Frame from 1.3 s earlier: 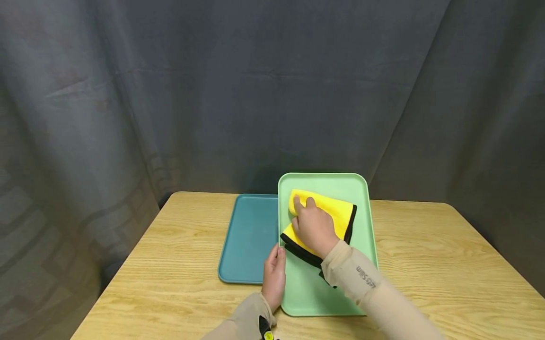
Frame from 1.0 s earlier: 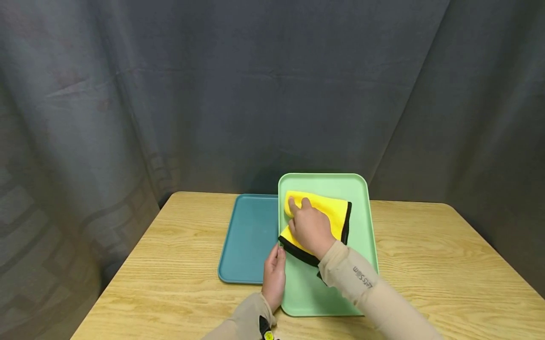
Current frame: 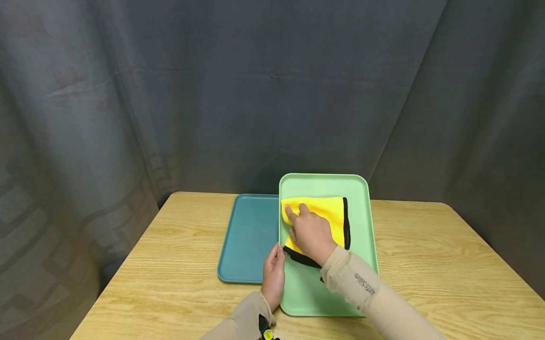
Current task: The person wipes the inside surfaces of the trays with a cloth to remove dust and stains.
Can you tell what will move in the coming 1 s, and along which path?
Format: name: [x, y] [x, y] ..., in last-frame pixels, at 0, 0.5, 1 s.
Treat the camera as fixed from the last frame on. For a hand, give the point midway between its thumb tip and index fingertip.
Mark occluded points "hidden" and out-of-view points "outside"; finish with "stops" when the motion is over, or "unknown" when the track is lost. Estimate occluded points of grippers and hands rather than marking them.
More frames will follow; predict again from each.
yellow cloth with black trim: [316, 228] [321, 231] [330, 232]
right hand: [290, 220] [297, 219] [307, 218]

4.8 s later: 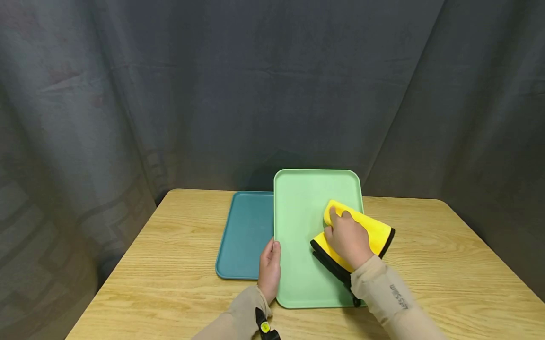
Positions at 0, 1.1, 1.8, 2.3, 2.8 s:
yellow cloth with black trim: [353, 239] [318, 240] [309, 242] [310, 243] [313, 244]
right hand: [335, 218] [297, 222] [283, 229] [284, 230] [287, 233]

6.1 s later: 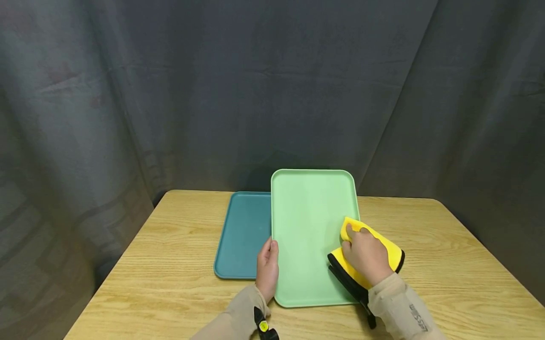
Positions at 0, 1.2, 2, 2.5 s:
yellow cloth with black trim: [366, 257] [344, 257] [317, 258] [310, 259]
right hand: [352, 235] [324, 237] [295, 241] [285, 245]

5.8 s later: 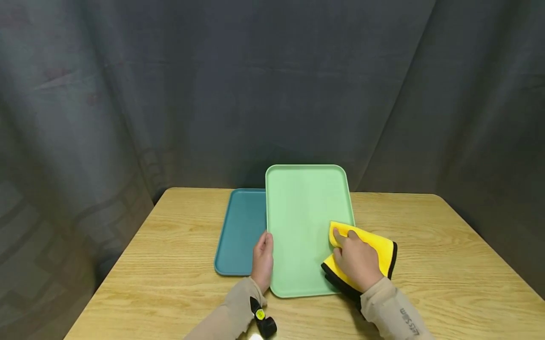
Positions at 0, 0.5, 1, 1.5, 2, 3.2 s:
yellow cloth with black trim: [360, 260] [362, 261] [361, 263] [356, 265] [345, 266] [308, 268]
right hand: [341, 240] [347, 241] [347, 244] [339, 247] [325, 248] [283, 254]

